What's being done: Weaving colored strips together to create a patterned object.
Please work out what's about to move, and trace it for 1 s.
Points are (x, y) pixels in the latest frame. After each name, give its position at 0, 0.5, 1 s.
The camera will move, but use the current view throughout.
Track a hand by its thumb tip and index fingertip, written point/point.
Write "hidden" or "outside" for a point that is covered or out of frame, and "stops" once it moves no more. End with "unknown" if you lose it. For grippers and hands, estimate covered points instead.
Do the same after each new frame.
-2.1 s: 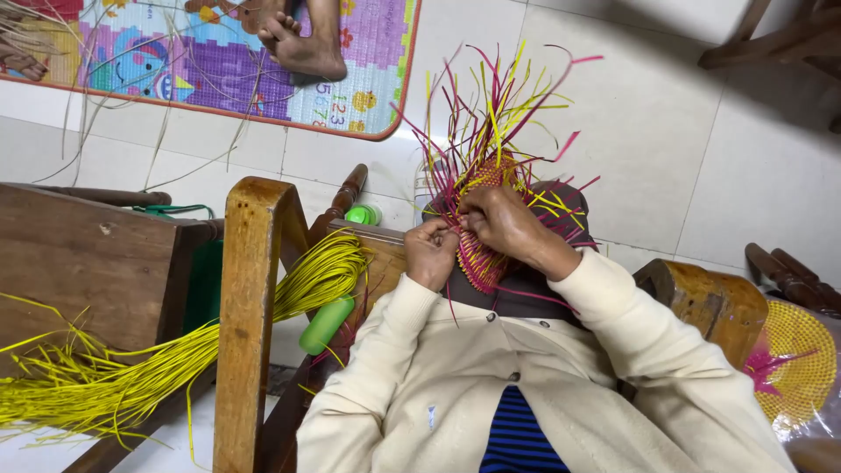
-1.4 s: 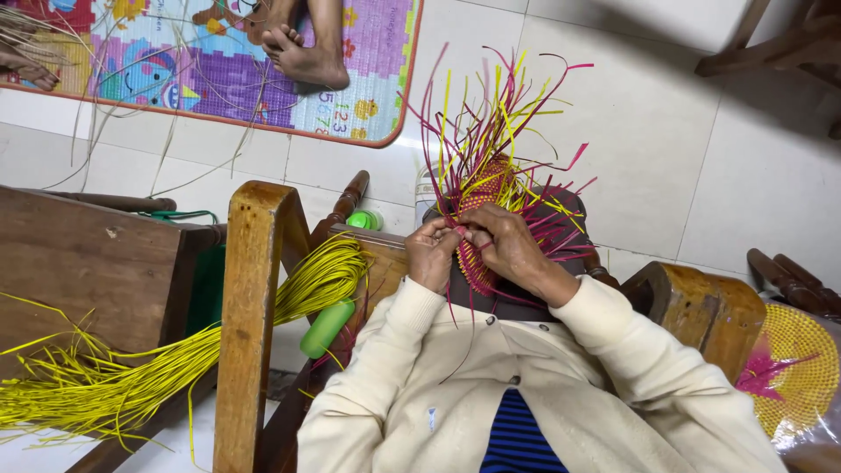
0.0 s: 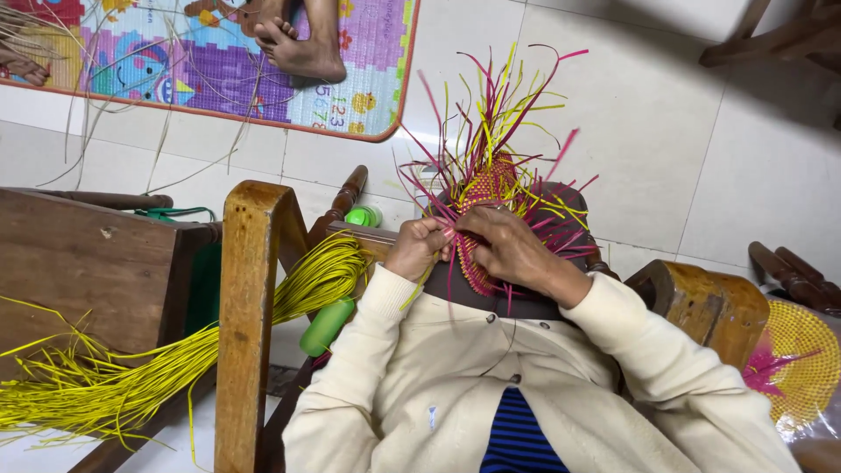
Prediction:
right hand: (466, 244)/(452, 227) (457, 227)/(451, 221) (466, 258)/(461, 256)

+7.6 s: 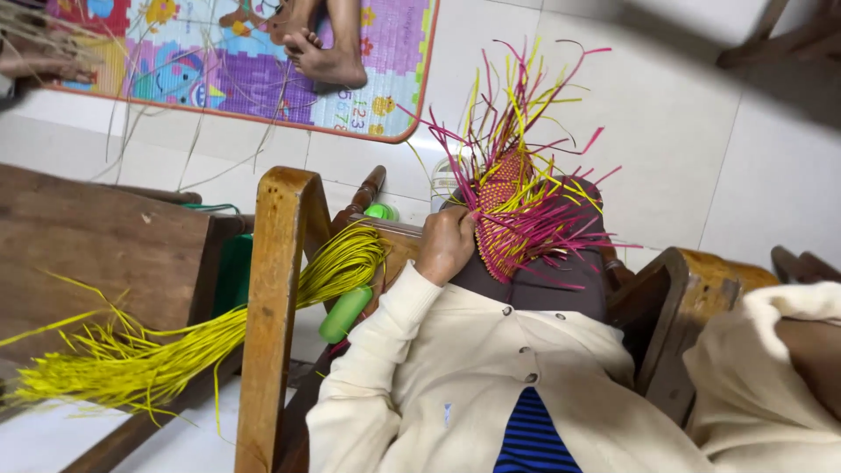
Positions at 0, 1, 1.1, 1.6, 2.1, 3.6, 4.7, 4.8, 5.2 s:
pink and yellow woven piece: (502, 213) (493, 189) (491, 189) (494, 199) (496, 202) (499, 205) (498, 200) (498, 200) (506, 209)
left hand: (473, 215)/(472, 220) (457, 208)/(466, 215) (463, 207)/(476, 213) (471, 216)/(478, 214) (472, 218)/(477, 209) (471, 210)/(478, 208) (475, 212)/(483, 216) (472, 214)/(479, 217) (485, 211)/(487, 211)
right hand: (831, 296)/(814, 285) (455, 211)/(458, 212) (464, 206)/(470, 214) (469, 200)/(470, 193) (495, 213)/(486, 199) (461, 183)/(459, 185) (500, 225)/(507, 215) (497, 225)/(503, 221) (485, 182)/(485, 186)

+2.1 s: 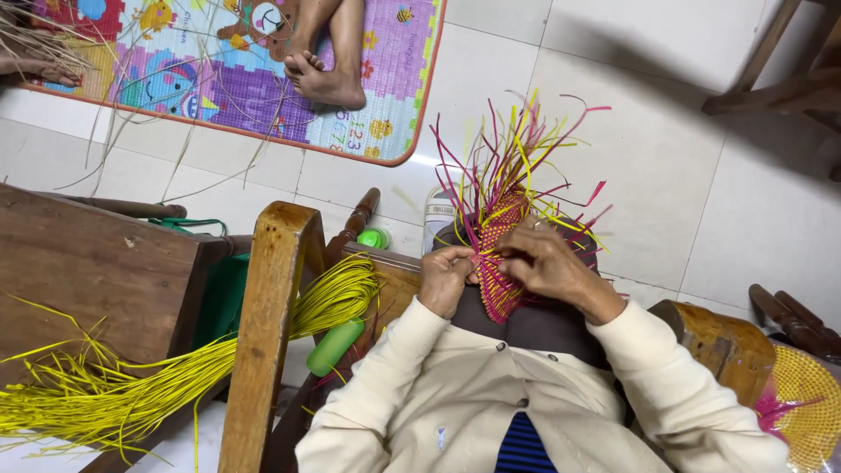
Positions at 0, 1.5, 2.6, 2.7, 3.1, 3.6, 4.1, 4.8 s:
left hand: (473, 261)/(478, 252) (472, 253)/(480, 252) (476, 255)/(484, 260) (472, 256)/(480, 260) (488, 260)/(491, 259) (476, 254)/(478, 252) (472, 279)/(472, 271) (463, 271)/(455, 268)
right hand: (500, 265)/(491, 250) (469, 234)/(467, 236) (503, 275)/(510, 266) (500, 274)/(506, 270) (492, 234)/(492, 237) (488, 251)/(483, 250) (489, 284)/(489, 289) (480, 282)/(480, 278)

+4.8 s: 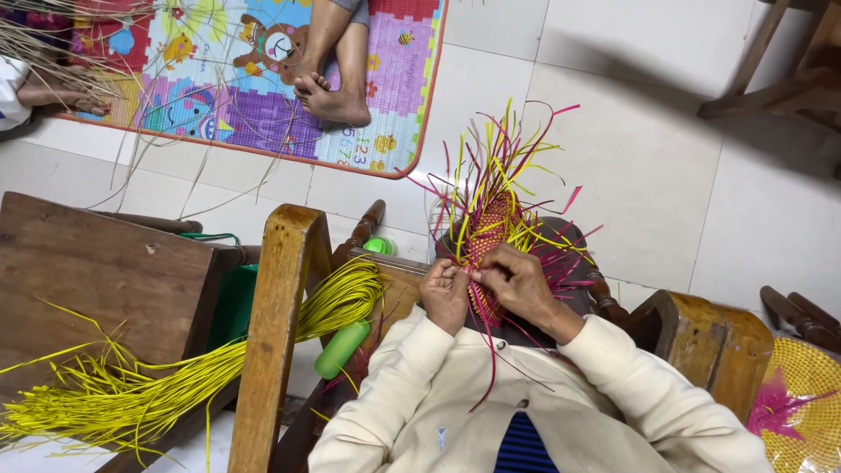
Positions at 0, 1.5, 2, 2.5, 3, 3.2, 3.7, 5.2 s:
left hand: (462, 267)/(455, 264) (465, 261)/(470, 265) (452, 259)/(458, 264) (467, 263)/(474, 261) stops
right hand: (476, 272)/(476, 267) (462, 242)/(464, 244) (455, 260)/(460, 265) (483, 245)/(488, 249) (469, 254)/(467, 246) (473, 259)/(470, 251) (488, 253)/(483, 256) (479, 252)/(474, 247)

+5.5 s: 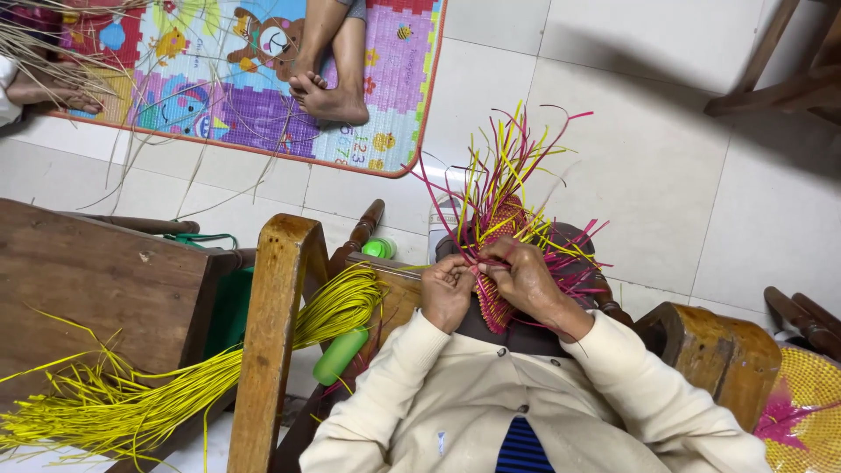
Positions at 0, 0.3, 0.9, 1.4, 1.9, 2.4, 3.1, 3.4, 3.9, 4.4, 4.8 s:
pink and yellow woven piece: (498, 260) (500, 256) (500, 256) (511, 265) (507, 262) (501, 257) (479, 251) (489, 260) (502, 257) stops
left hand: (473, 268)/(474, 261) (475, 268)/(476, 261) (472, 269)/(478, 271) (488, 269)/(490, 276) (475, 265)/(484, 268) (474, 267)/(478, 277) (454, 284)/(459, 290) (461, 280)/(463, 281) (480, 275)/(474, 267) (477, 277)/(468, 276) (468, 269)/(469, 266)
right hand: (481, 264)/(478, 254) (482, 266)/(479, 259) (497, 296)/(486, 302) (499, 233)/(498, 240) (479, 261)/(482, 262) (495, 307)/(491, 310) (489, 345)/(485, 337) (496, 350)/(485, 339) (477, 267)/(478, 258) (485, 280)/(481, 279) (476, 301)/(474, 307)

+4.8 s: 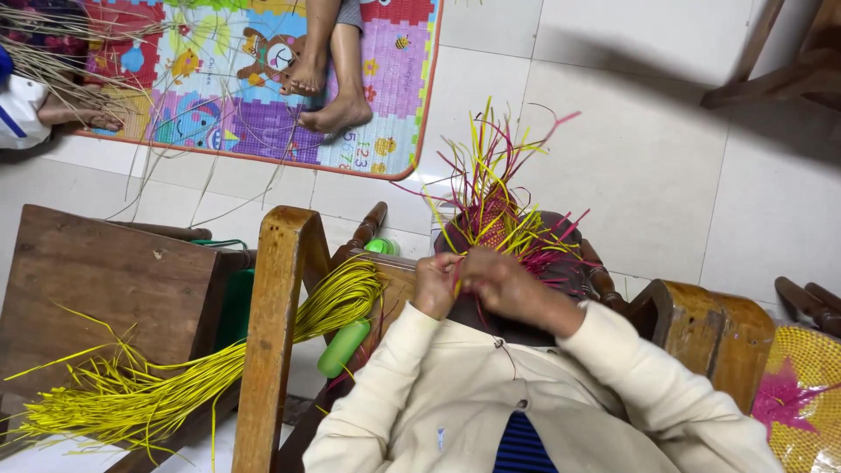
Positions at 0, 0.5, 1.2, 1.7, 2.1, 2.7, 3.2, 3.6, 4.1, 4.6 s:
left hand: (465, 260)/(465, 256) (468, 268)/(473, 267) (462, 264)/(469, 270) (473, 271)/(479, 267) (469, 271)/(474, 264) (472, 270)/(477, 263) (471, 269)/(475, 259) (474, 264)/(478, 262) (474, 266)/(483, 263) (476, 265)/(476, 259)
right hand: (467, 283)/(465, 288) (482, 280)/(471, 269) (466, 269)/(472, 270) (483, 255)/(488, 256) (486, 266)/(483, 272) (536, 221)/(554, 200) (495, 275)/(482, 261) (481, 272)/(475, 273) (470, 242)/(463, 243) (481, 257)/(479, 253)

